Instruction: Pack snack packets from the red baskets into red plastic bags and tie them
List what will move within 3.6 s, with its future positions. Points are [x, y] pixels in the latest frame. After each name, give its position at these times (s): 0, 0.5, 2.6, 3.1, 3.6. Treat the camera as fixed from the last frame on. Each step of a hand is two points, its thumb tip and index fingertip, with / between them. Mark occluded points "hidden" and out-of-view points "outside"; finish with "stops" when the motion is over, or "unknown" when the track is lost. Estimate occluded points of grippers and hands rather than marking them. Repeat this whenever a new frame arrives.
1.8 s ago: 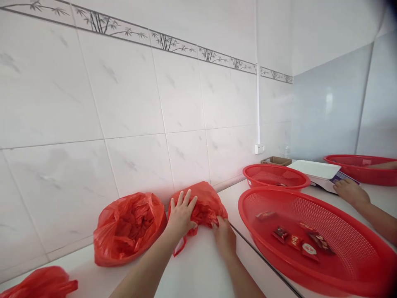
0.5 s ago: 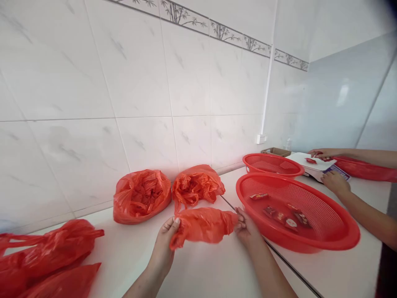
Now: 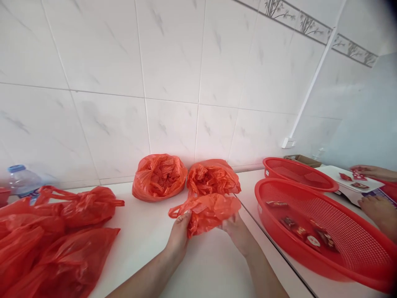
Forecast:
red plastic bag: [208, 212] [209, 216] hidden [211, 247] [216, 243]
left hand: [193, 211]/[196, 216] [199, 214]/[200, 218] [186, 198]/[182, 193] [185, 236]/[200, 228] [218, 293]/[219, 280]
right hand: [225, 217]/[222, 200] [208, 219]/[210, 221] unknown

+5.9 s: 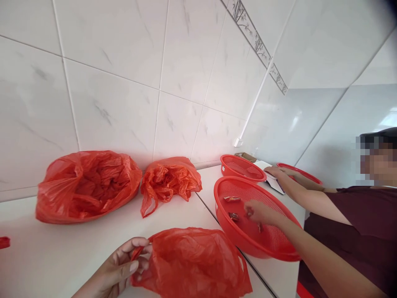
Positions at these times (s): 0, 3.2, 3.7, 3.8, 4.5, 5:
red plastic bag: [194, 263] [194, 273] [196, 288] [194, 291] [185, 266] [169, 276]
left hand: [140, 260]/[147, 245] [141, 259]/[151, 245] [141, 262]/[149, 246] [140, 263]/[149, 247] [122, 190]/[115, 176] [147, 190]/[159, 196]
right hand: [253, 213]/[252, 209] [238, 215]/[240, 214] [222, 250]/[225, 242] [228, 254]/[239, 256] [261, 194]/[260, 199] [208, 186]/[190, 178]

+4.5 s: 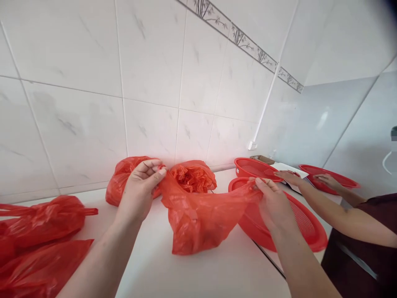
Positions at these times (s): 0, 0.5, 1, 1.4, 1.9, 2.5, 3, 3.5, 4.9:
red plastic bag: [203, 217] [193, 223] [196, 231] [195, 231] [195, 230] [206, 233] [157, 213] [50, 221] [59, 214]
red plastic bag: hidden hidden hidden hidden hidden hidden hidden [207, 187] [212, 237]
left hand: [168, 171]/[162, 164] [180, 171]/[186, 174] [192, 197]/[196, 197] [185, 192]/[186, 196] [187, 200]/[187, 203] [208, 244]/[208, 212] [142, 199]/[158, 186] [55, 222]/[49, 216] [192, 200]/[190, 193]
right hand: [257, 179]/[258, 184] [217, 171]/[205, 168] [198, 180]/[192, 192] [195, 194]/[188, 193] [200, 188]/[193, 183] [207, 193]/[206, 198] [209, 196]/[209, 201] [209, 194]/[209, 194] [224, 221]/[225, 228]

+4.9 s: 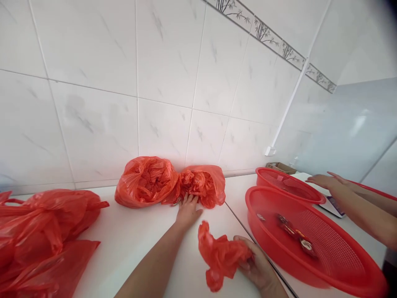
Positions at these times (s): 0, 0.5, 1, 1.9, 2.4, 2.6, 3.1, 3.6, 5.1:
red plastic bag: [222, 255] [217, 275] [208, 246] [207, 230] [205, 239] [202, 244] [208, 257] [204, 251] [206, 270]
left hand: [201, 208]/[199, 199] [191, 221]/[189, 213] [187, 238]/[185, 228] [181, 227]/[180, 221] [168, 217]/[170, 217] [163, 234]/[162, 230] [166, 235]/[172, 235] [161, 229]/[167, 225] [199, 260]/[211, 256]
right hand: [238, 238]/[239, 247] [247, 243]/[248, 254] [244, 252]/[240, 243] [222, 259]/[223, 267] [240, 273]/[235, 254] [253, 260]/[250, 252] [261, 249]/[261, 228] [244, 237]/[236, 223] [228, 290]/[207, 251]

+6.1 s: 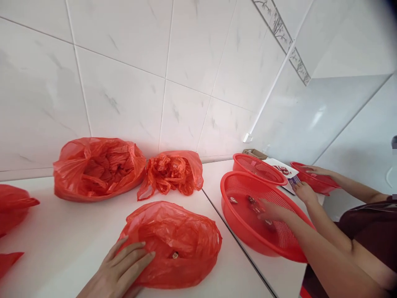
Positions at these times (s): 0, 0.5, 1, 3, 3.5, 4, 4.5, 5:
red plastic bag: [172, 244] [173, 246] [173, 248] [165, 252] [164, 261] [170, 261] [171, 256] [168, 256]
red snack packet with pale lettering: [257, 209] [223, 229] [158, 266] stops
small pale snack packet: [233, 199] [233, 199] [233, 199] [232, 194] [188, 238] [186, 261] stops

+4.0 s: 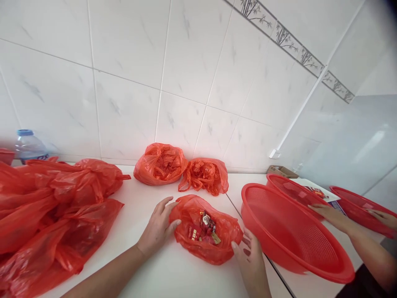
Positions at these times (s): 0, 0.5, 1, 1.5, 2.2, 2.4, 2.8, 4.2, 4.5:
red plastic bag: [207, 230] [206, 230] [206, 227] [205, 209] [208, 212] [210, 214] [211, 212] [211, 225] [214, 229]
left hand: [178, 219]/[179, 205] [179, 212]/[176, 199] [185, 199]/[185, 195] [179, 168]/[177, 172] [215, 170]/[216, 161] [209, 191]/[216, 182] [204, 180]/[204, 185] [202, 235]/[203, 227] [206, 240]/[217, 207]
right hand: [236, 241]/[242, 229] [233, 242]/[233, 234] [234, 222]/[236, 232] [257, 177]/[255, 179] [209, 174]/[205, 175] [214, 172]/[212, 183] [221, 178]/[208, 186] [219, 192]/[217, 193] [220, 193]/[220, 195]

